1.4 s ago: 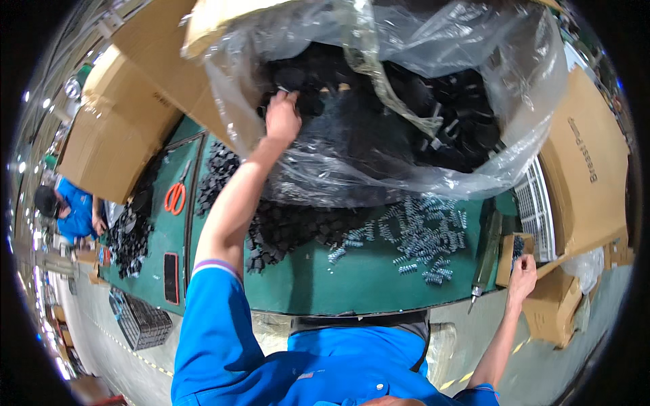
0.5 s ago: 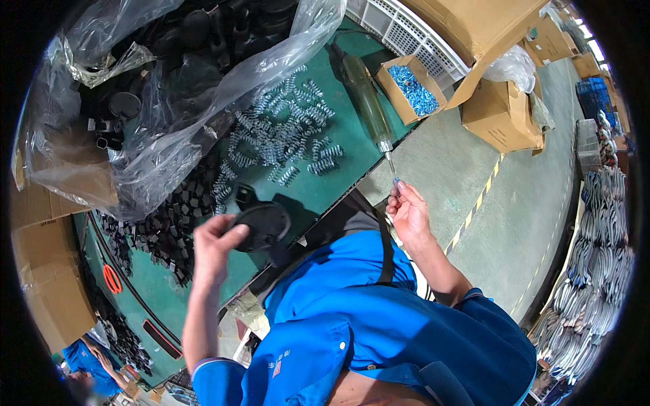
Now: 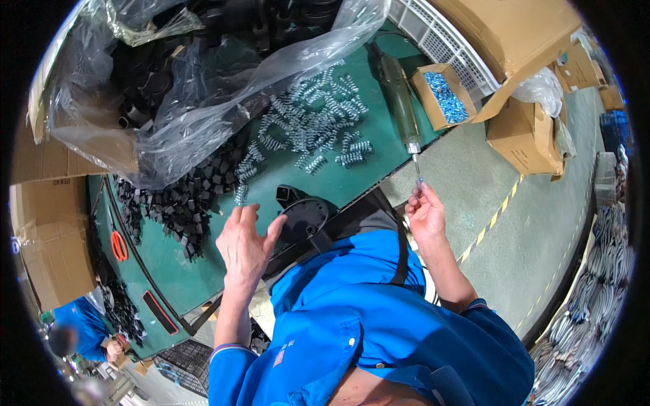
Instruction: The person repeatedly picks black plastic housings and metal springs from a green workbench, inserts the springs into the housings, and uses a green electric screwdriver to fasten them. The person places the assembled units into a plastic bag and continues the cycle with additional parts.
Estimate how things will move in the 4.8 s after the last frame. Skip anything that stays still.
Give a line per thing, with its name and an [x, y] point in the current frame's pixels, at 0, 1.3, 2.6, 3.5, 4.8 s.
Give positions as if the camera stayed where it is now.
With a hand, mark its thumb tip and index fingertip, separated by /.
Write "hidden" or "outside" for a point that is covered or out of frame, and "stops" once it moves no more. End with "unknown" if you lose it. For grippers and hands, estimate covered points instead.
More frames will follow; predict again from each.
round black plastic housing: [304, 219] [304, 219] [312, 213] [319, 208] [305, 237]
small black plastic cap: hidden hidden hidden [300, 168] [294, 207]
metal coil spring: hidden [269, 195] [298, 182] [297, 180] hidden
left hand: [281, 219]/[257, 210] [275, 197]/[271, 184] [302, 192]/[291, 180] [311, 205]/[286, 185] [285, 221]/[297, 201]
right hand: [423, 184]/[420, 185] [415, 184]/[411, 185] [249, 158]/[231, 155] [303, 180]/[293, 164] [295, 215]/[290, 198]

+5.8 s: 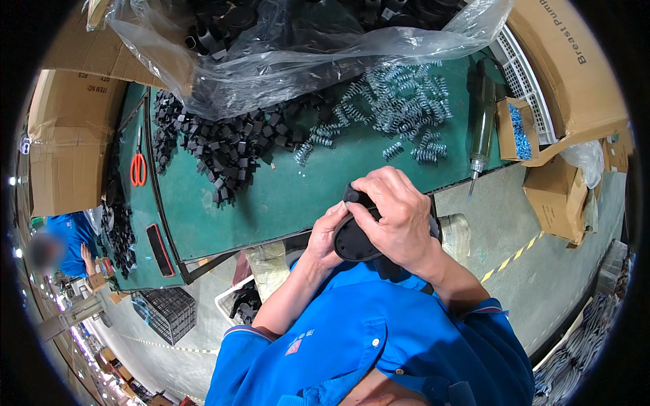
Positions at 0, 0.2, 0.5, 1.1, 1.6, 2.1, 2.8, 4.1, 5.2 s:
green electric screwdriver: [482, 120] [482, 120] [482, 120] [482, 120] [482, 120] [491, 113] [474, 120] [519, 98] [482, 129]
round black plastic housing: [356, 235] [359, 230] [360, 238] [364, 198] [340, 197] [338, 196] [339, 195] [340, 192] hidden
left hand: [339, 204]/[363, 194] [342, 204]/[361, 191] [344, 209]/[361, 202] [365, 195]/[360, 170] [363, 194]/[363, 183] [364, 192]/[360, 170] [368, 193]/[364, 173] [366, 193]/[362, 170] [179, 206]/[163, 199]
right hand: [355, 203]/[360, 189] [367, 200]/[369, 182] [366, 206]/[370, 190] [382, 187]/[377, 177] [470, 123]/[485, 113] [477, 112]/[484, 111] [424, 123]/[437, 88] [490, 98]/[484, 84] [522, 131]/[526, 127]

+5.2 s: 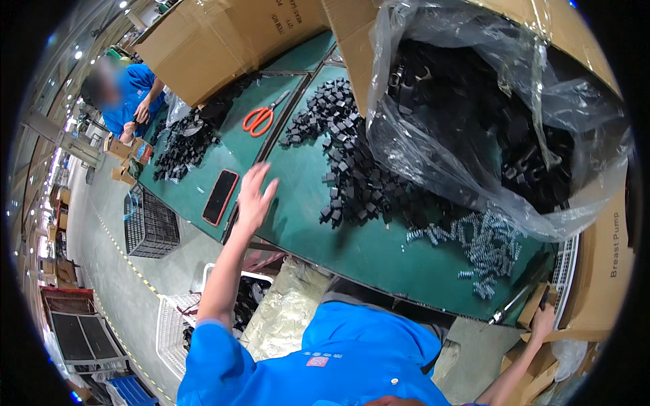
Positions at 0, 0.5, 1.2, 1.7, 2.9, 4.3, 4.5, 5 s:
round black plastic housing: hidden hidden hidden [410, 87] [430, 292] [439, 287] stops
left hand: [276, 184]/[267, 166] [332, 140]/[325, 127] [402, 86]/[397, 73] [398, 84]/[389, 71] [402, 291]/[422, 287] [439, 261]/[442, 253] [440, 264]/[439, 255] [441, 246]/[442, 242]
right hand: [539, 309]/[543, 307] [544, 310]/[545, 314] [540, 311]/[540, 315] [464, 342]/[463, 345] [474, 334]/[469, 336] [446, 263]/[451, 254] [449, 263]/[451, 259] [483, 246]/[490, 241]

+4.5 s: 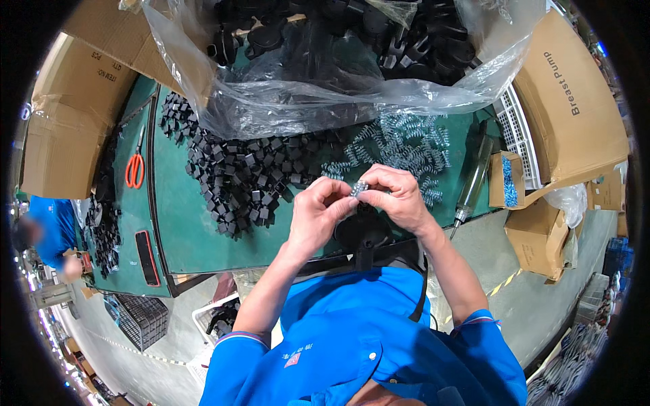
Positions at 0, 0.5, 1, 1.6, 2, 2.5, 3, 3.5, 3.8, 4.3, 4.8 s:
round black plastic housing: [363, 229] [363, 229] [366, 231] [367, 232] [364, 242] [370, 232] [359, 234] [357, 292] [358, 295] [348, 273] [357, 262]
small black plastic cap: hidden hidden hidden [385, 174] [377, 213] [383, 196] [367, 202] [369, 255] [370, 260] [376, 248] [374, 243]
metal coil spring: [357, 189] [342, 180] [363, 199] [362, 201] [363, 200] [365, 200] hidden hidden hidden hidden hidden
left hand: [353, 202]/[348, 193] [342, 183]/[343, 178] [362, 204]/[356, 196] [360, 208]/[354, 186] [372, 227]/[370, 211] [362, 223]/[343, 198] [347, 214]/[341, 200] [344, 265]/[350, 244] [343, 267]/[348, 241] [346, 247]/[356, 232] [352, 253]/[355, 221]
right hand: [360, 197]/[360, 191] [398, 153]/[405, 144] [360, 125]/[360, 115] [389, 183]/[383, 168] [383, 222]/[373, 202] [378, 204]/[384, 194] [362, 206]/[373, 198] [355, 260]/[367, 246] [359, 270]/[371, 254] [368, 256]/[379, 245] [365, 253]/[373, 238]

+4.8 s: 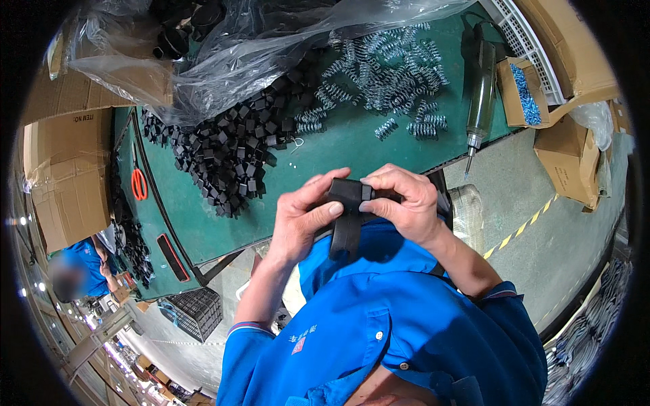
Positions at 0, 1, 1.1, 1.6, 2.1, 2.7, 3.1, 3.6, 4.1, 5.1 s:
green electric screwdriver: [481, 93] [483, 86] [481, 83] [470, 98] [440, 107] [437, 109] [441, 133] [414, 113] [477, 64] [483, 81]
round black plastic housing: [346, 219] [335, 187] [336, 186] [340, 185] [342, 185] [343, 184] [342, 184] [337, 186] hidden hidden
left hand: [342, 209]/[342, 170] [361, 188]/[363, 159] [363, 183]/[361, 160] [368, 185]/[368, 155] [371, 184]/[370, 152] [373, 184]/[372, 152] [371, 178]/[368, 152] [370, 189]/[367, 171] [291, 239]/[282, 212] outside
right hand: [359, 206]/[364, 186] [465, 91]/[496, 71] [467, 87]/[493, 72] [426, 118]/[444, 51] [403, 124]/[418, 60] [405, 126]/[422, 59] [374, 155]/[377, 102] [387, 181]/[347, 128] [472, 88]/[494, 73] [524, 96]/[527, 99]

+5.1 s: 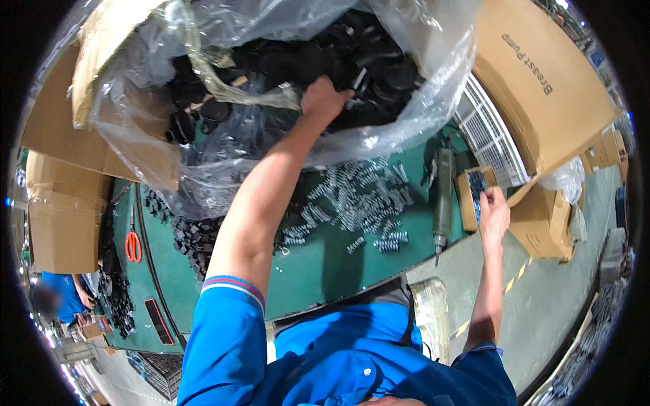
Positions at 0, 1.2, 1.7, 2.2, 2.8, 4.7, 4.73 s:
round black plastic housing: hidden [316, 280] [332, 276] [332, 276] [332, 276] [342, 272] [342, 272]
metal coil spring: hidden hidden hidden hidden [318, 231] [320, 253] [319, 253]
left hand: [347, 90]/[324, 82] [324, 306]/[332, 293] [328, 221]/[327, 214] [328, 214]/[328, 195] [321, 242]/[317, 232] [323, 304]/[322, 287] [324, 303]/[323, 287]
right hand: [483, 194]/[486, 195] [440, 261]/[443, 261] [441, 262]/[444, 263] [437, 265]/[440, 265] [438, 263]/[441, 262] [342, 305]/[322, 287] [341, 305]/[322, 286]

